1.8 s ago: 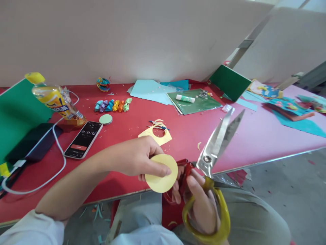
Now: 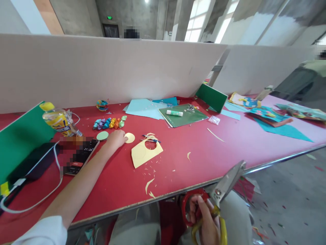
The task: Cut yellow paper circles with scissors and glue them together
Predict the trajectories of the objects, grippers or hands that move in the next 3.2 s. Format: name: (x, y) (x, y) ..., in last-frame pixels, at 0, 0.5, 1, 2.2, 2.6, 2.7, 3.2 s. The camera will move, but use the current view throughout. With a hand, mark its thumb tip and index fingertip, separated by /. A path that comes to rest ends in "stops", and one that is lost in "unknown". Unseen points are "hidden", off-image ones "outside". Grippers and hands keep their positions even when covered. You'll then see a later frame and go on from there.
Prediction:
large scissors with red and yellow handles: (218, 195) hidden hidden (200, 229) (191, 225) (190, 225) (199, 212)
yellow paper sheet with circular cutout: (146, 152) (153, 158) (152, 166) (138, 149) (141, 169) (142, 178) (174, 230)
left hand: (126, 138)/(125, 140) (145, 157)/(138, 147) (145, 162)/(139, 147) (138, 148)/(137, 142) unknown

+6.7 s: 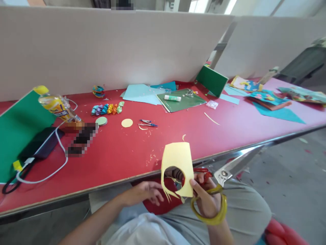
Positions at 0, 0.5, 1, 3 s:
large scissors with red and yellow handles: (222, 176) (179, 156) (193, 171) (193, 181)
yellow paper sheet with circular cutout: (177, 167) (143, 152) (129, 157) (153, 130)
left hand: (156, 187)/(163, 186) (132, 156)/(141, 150) (122, 164)/(132, 152) (168, 130)/(169, 124)
right hand: (191, 178)/(200, 183) (161, 165)/(165, 169) (174, 178)/(176, 183) (187, 188)/(181, 193)

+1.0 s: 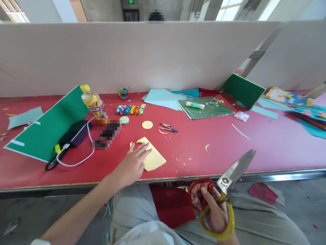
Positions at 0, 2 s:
large scissors with red and yellow handles: (224, 184) (220, 196)
yellow paper sheet with circular cutout: (150, 156) (176, 133)
left hand: (144, 162)/(154, 152) (192, 135)/(193, 129)
right hand: (200, 187)/(201, 193) (215, 202)/(205, 206)

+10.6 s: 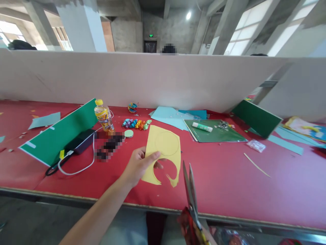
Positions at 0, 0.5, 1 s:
yellow paper sheet with circular cutout: (162, 154) (162, 161) (172, 183)
left hand: (160, 151)/(163, 153) (160, 162)/(160, 155) (170, 179)/(169, 171)

